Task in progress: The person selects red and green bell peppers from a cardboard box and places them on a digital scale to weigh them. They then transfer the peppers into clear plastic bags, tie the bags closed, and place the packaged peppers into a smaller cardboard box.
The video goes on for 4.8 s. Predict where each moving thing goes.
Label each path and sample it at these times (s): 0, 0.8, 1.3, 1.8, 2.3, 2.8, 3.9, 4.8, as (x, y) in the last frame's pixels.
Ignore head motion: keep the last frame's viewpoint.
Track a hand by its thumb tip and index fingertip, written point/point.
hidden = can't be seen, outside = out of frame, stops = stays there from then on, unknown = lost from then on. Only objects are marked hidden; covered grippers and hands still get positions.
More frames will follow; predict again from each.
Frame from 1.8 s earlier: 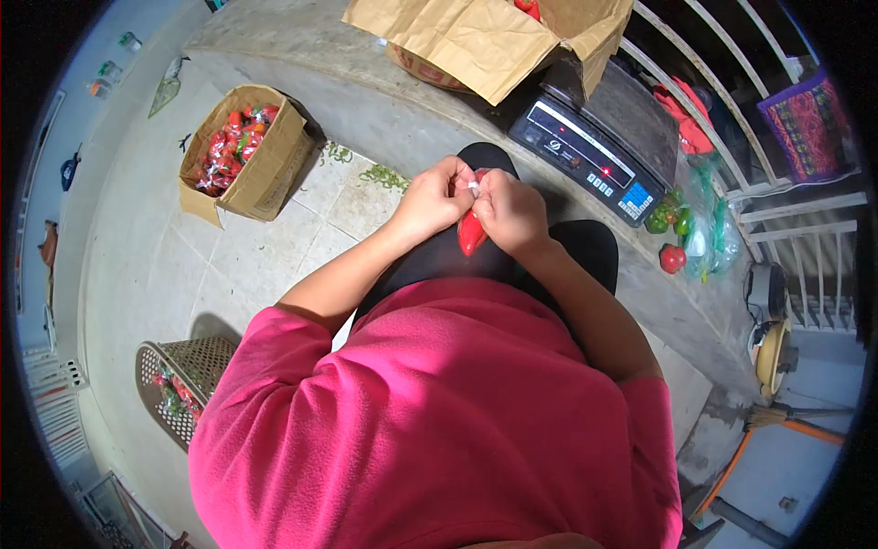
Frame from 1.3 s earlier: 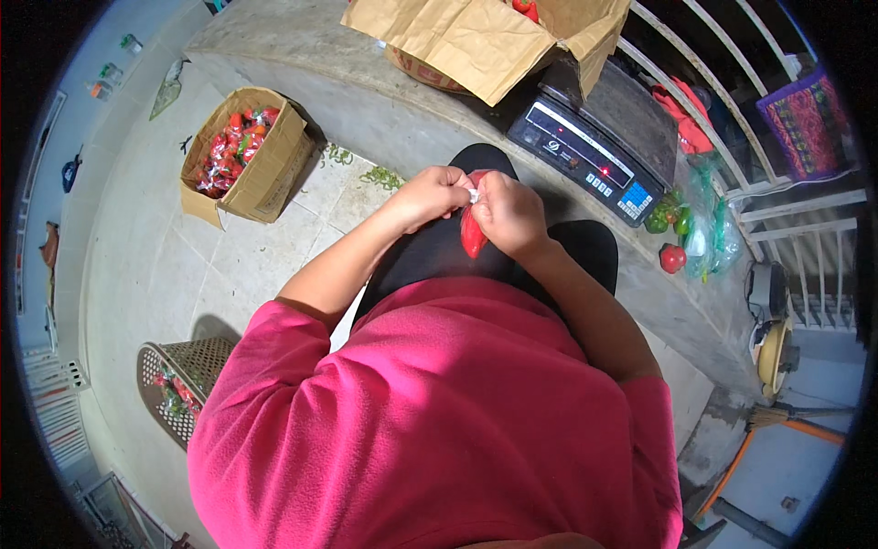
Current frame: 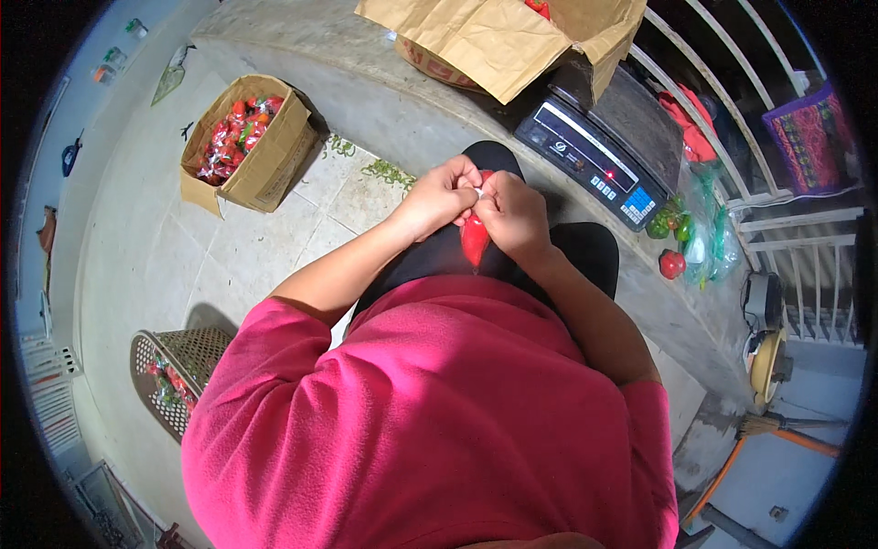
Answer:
clear plastic bag of red peppers: (475, 233) (391, 158) hidden hidden hidden hidden hidden hidden
left hand: (476, 197)/(482, 189) (365, 136)/(372, 135) (264, 81)/(262, 84) (452, 4)/outside outside outside (481, 32)/(495, 14) (468, 31)/(473, 21)
right hand: (482, 196)/(490, 196) (542, 218)/(543, 196) (597, 259)/(602, 250) (635, 219)/(644, 213) (631, 213)/(639, 218) (630, 221)/(634, 221) (640, 231)/(636, 230) (632, 229)/(635, 227)

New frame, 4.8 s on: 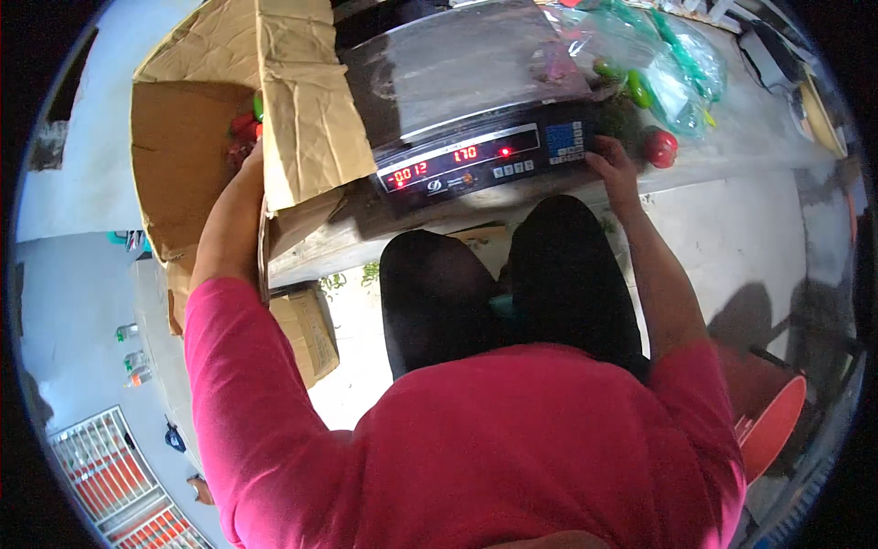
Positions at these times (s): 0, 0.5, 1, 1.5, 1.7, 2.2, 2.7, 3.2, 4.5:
slim orange pepper: hidden hidden hidden hidden hidden (251, 93) outside (468, 52) (457, 52)
plump orange pepper: hidden hidden hidden hidden hidden hidden (390, 65) hidden (456, 81)
left hand: (290, 144)/(286, 127) (290, 145)/(286, 130) (290, 148)/(287, 135) (301, 148)/(299, 136) (299, 146)/(298, 135) (262, 92)/(262, 91) outside/(413, 6) (487, 67)/(450, 37) (277, 173)/(274, 166)
right hand: (589, 152)/(592, 140) (582, 133)/(590, 135) (584, 142)/(589, 136) (587, 145)/(591, 134) (588, 148)/(592, 137) (590, 147)/(593, 133) (580, 145)/(584, 131) (573, 145)/(577, 135) (589, 143)/(589, 138)

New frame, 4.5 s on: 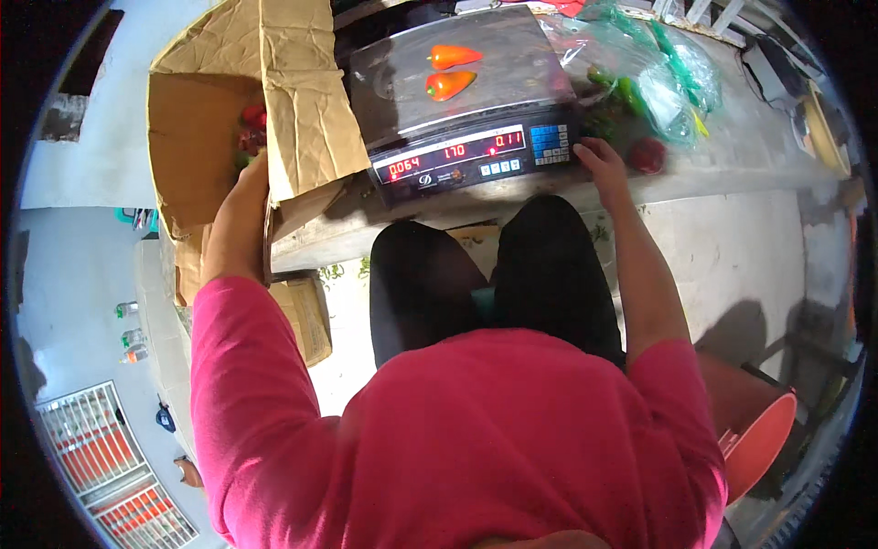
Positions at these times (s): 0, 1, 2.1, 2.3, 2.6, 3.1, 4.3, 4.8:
plump red pepper: hidden (454, 151) (497, 72) stops
slim red pepper: hidden (437, 103) (469, 254) (474, 242) (483, 133) (516, 41) (492, 46) (492, 46)
plump green pepper: hidden (391, 120) (441, 272) (447, 267) (434, 250) (449, 231) (453, 227) (456, 219)
left hand: (284, 163)/(281, 156) (361, 121)/(430, 93) (445, 247)/(458, 241) (451, 243)/(469, 225) (425, 231)/(449, 210) (441, 239)/(452, 209) (443, 242)/(455, 207) (444, 232)/(458, 207)
right hand: (578, 148)/(580, 144) (483, 200)/(505, 104) (465, 270)/(449, 226) (475, 266)/(470, 226) (494, 151)/(497, 115) (519, 46)/(531, 34) (491, 82)/(486, 38) (471, 65)/(447, 39)

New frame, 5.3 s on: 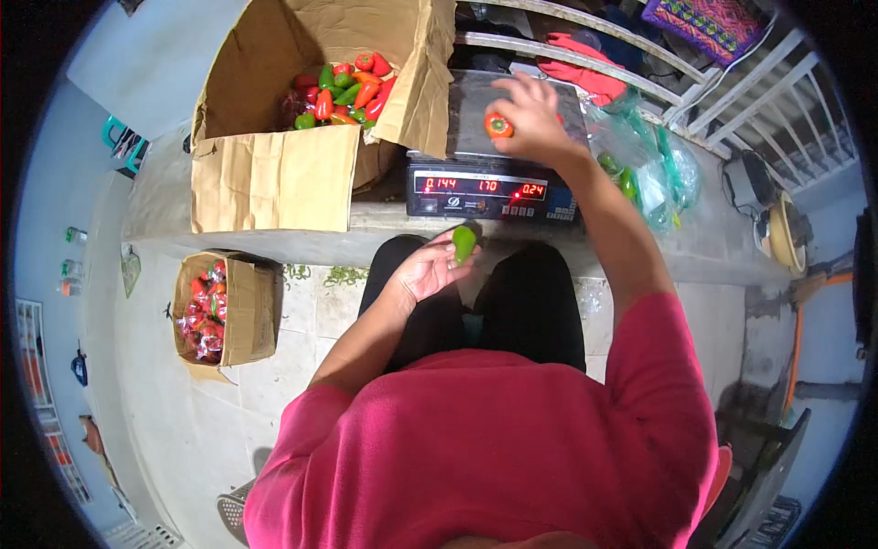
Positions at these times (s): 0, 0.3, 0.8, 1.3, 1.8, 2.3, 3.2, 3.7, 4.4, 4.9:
plump orange pepper: (499, 128) (543, 276) (533, 287) (530, 284) (531, 273) (474, 249) (480, 260) (440, 239) (494, 266) (492, 265)
slim red pepper: (538, 111) (538, 111) (538, 111) (538, 111) (538, 111) (541, 111) (490, 169) (450, 217) (501, 246) (488, 246)
plump green pepper: (464, 243) (467, 207) (500, 123) (498, 129) stops
left hand: (451, 249)/(465, 231) (471, 225)/(467, 189) (493, 136)/(502, 102) (494, 148)/(489, 105) (526, 247)/(523, 205) (480, 254)/(487, 254) (474, 235)/(494, 246) (424, 225)/(464, 204) (489, 238)/(511, 238) (476, 240)/(500, 237)
right hand: (503, 138)/(495, 113) (539, 282)/(541, 262) (533, 285)/(535, 272) (532, 283)/(533, 269) (538, 257)/(531, 255) (555, 116)/(562, 118) outside (473, 243)/(480, 217) (353, 57)/(348, 51) (334, 51)/(327, 43)

